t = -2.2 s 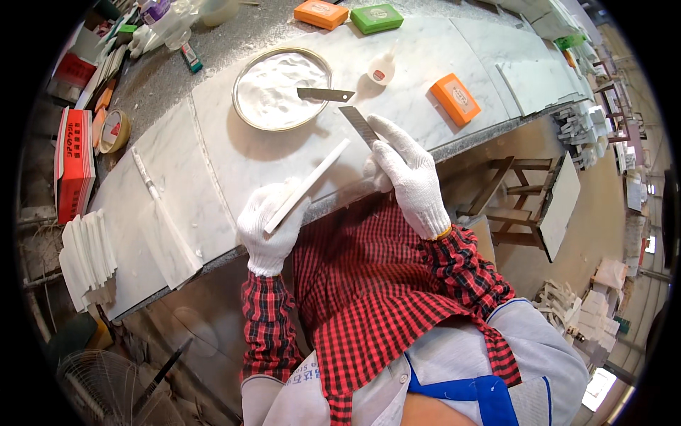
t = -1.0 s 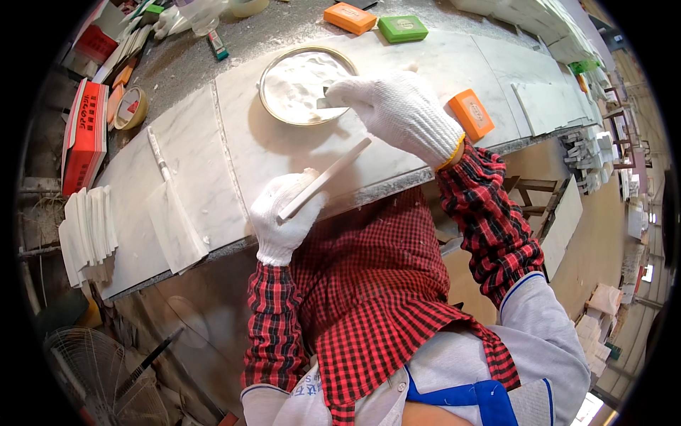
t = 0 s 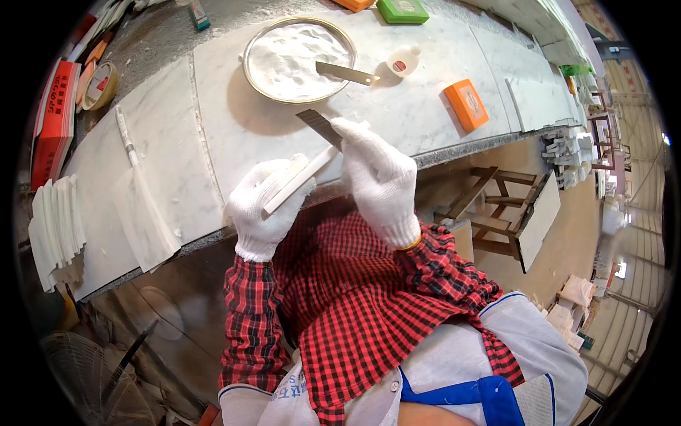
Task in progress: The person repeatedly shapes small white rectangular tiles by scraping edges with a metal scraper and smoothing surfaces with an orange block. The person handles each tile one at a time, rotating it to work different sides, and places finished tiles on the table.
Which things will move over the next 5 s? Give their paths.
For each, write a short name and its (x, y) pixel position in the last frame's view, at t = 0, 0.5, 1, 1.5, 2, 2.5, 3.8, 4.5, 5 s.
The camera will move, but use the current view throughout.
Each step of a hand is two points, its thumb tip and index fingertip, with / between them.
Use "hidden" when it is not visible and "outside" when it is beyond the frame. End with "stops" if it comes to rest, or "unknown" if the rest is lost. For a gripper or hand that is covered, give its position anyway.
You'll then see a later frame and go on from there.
metal scraper blade: (320, 128) (322, 127) (330, 120) (327, 133) (359, 121) (349, 145) (326, 170) (415, 183) (395, 129)
left hand: (307, 181)/(301, 165) (307, 180)/(302, 164) (308, 180)/(301, 165) (307, 182)/(301, 165) (283, 169)/(284, 126) (254, 121)/(261, 100) (260, 120)/(269, 101) (246, 117)/(254, 100) (231, 127)/(239, 110)
right hand: (352, 145)/(345, 119) (350, 149)/(344, 123) (352, 150)/(344, 122) (358, 150)/(346, 127) (383, 133)/(361, 122) (365, 133)/(360, 139) (343, 167)/(348, 159) (403, 197)/(405, 187) (386, 142)/(399, 132)

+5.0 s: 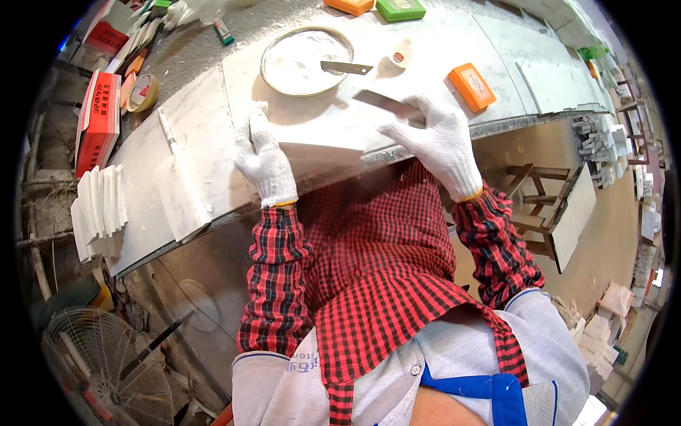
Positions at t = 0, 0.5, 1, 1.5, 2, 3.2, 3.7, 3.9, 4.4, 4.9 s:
plain white rectangular tile: (317, 157) (316, 151) (314, 161) (311, 162) (300, 169) (308, 169) (308, 170) (313, 164) (324, 150) (383, 161)
metal scraper blade: (387, 104) (328, 89) stops
orange sanding block: (471, 87) (471, 87) (437, 109) (344, 150) (296, 141) (356, 151) (344, 149) (296, 141) (436, 93) (438, 98)
left hand: (255, 116)/(263, 103) (256, 122)/(259, 108) (259, 139)/(259, 115) (262, 137)/(266, 116) (264, 136)/(269, 116) (262, 137)/(270, 118) (270, 135)/(276, 117) (270, 134)/(276, 116) (269, 111)/(279, 98) (346, 105)/(314, 77)
right hand: (387, 120)/(401, 112) (395, 101)/(392, 66) (434, 121)/(437, 88) (346, 167)/(317, 146) (319, 163)/(286, 141) (359, 169)/(327, 142) (337, 163)/(307, 144) (314, 161)/(287, 144) (430, 104)/(434, 78) (412, 184)/(395, 157)

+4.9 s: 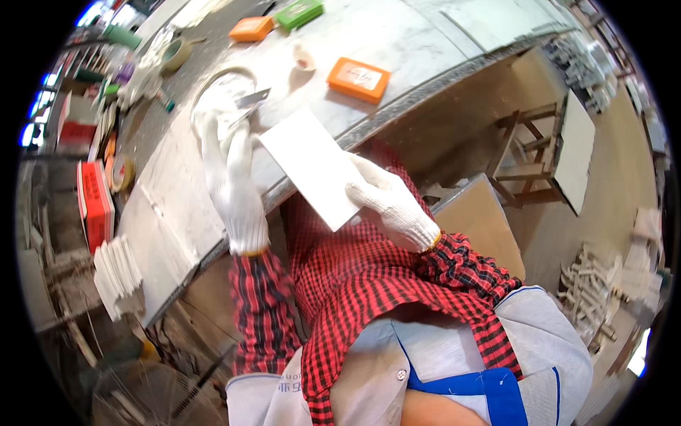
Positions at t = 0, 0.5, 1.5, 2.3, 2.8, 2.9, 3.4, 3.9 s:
plain white rectangular tile: (313, 168) (345, 165) (314, 149) (295, 140) (313, 167) (296, 130) (307, 135) (338, 152)
orange sanding block: (358, 80) (358, 80) (371, 164) (373, 133) (391, 60) stops
left hand: (248, 134)/(226, 117) (317, 146)/(344, 137) (316, 145)/(315, 133) (287, 130)/(287, 115) (284, 136)/(295, 123) (281, 130)/(295, 116) (277, 134)/(293, 114) (310, 148)/(327, 131)
right hand: (346, 181)/(330, 158) (384, 116)/(381, 134) (359, 175)/(367, 126) (362, 146)/(366, 107) (301, 129)/(299, 90) (318, 167)/(314, 119) (359, 168)/(372, 127) (414, 134)/(394, 126)

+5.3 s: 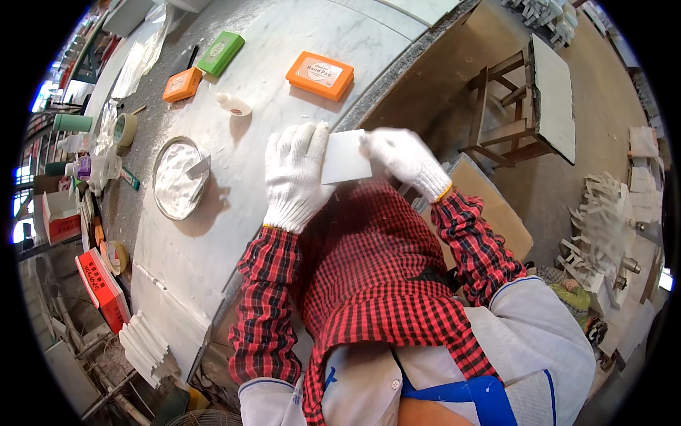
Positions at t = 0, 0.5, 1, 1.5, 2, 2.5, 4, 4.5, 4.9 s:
plain white rectangular tile: (335, 158) (335, 157) (335, 160) (336, 161) (332, 166) (333, 172) (374, 179) (366, 170) (390, 179)
orange sanding block: (319, 76) (380, 106) (376, 154) (375, 167) (373, 77) (345, 59) stops
left hand: (335, 168)/(326, 124) (330, 164)/(325, 125) (329, 166)/(327, 129) (325, 166)/(327, 129) (325, 169)/(328, 132) (321, 165)/(322, 124) (373, 195)/(364, 171) (376, 179)/(360, 160) (370, 194)/(363, 165)
right hand: (364, 134)/(363, 140) (374, 110)/(381, 77) (371, 169)/(387, 127) (369, 178)/(386, 136) (366, 88)/(380, 51) (346, 148)/(346, 145) (386, 199)/(387, 147) (399, 231)/(408, 182) (426, 199)/(389, 185)

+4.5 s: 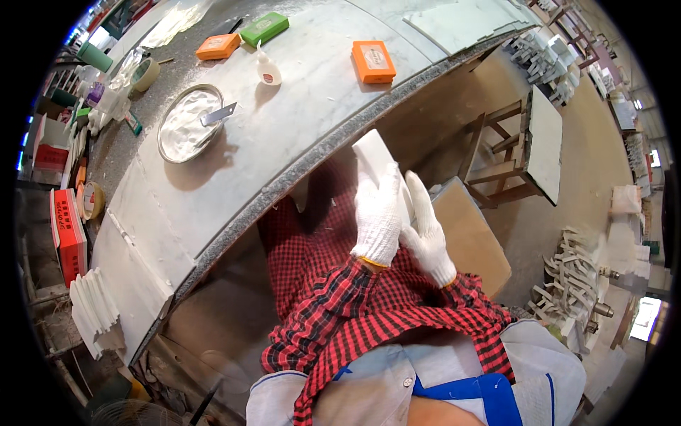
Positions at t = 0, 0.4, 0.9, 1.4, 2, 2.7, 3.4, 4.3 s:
plain white rectangular tile: (376, 160) (398, 168) (396, 179) (393, 204) (395, 221) (389, 211) (392, 206) (400, 38)
left hand: (386, 166)/(370, 152) (382, 173)/(374, 154) (366, 175)/(357, 155) (371, 185)/(347, 161) (352, 176)/(362, 183) (340, 176)/(363, 174) (333, 166)/(352, 150) (141, 312)/(137, 301)
right hand: (397, 224)/(410, 180) (431, 191)/(394, 178) (441, 183)/(396, 185) (439, 184)/(389, 200) (439, 189)/(392, 212) (418, 238)/(401, 209) (416, 246)/(398, 202) (408, 66)/(412, 45)

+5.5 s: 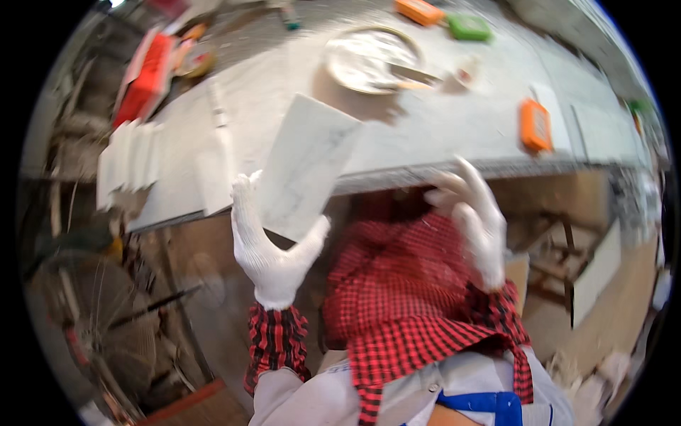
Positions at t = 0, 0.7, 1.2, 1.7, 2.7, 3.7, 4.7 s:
white tile with grey veins: (304, 167) (458, 208) (458, 203) (455, 200) (468, 196) (532, 201) (564, 127)
left hand: (315, 220)/(241, 175) (446, 203)/(451, 187) (431, 194)/(459, 184) (414, 189)/(455, 177) (428, 192)/(469, 186) (250, 153)/(236, 138) (225, 164)/(199, 155)
right hand: (467, 200)/(462, 160) (471, 219)/(466, 187) (447, 264)/(495, 212) (456, 267)/(495, 218) (448, 245)/(491, 196) (566, 224)/(518, 189) (568, 137)/(576, 128)

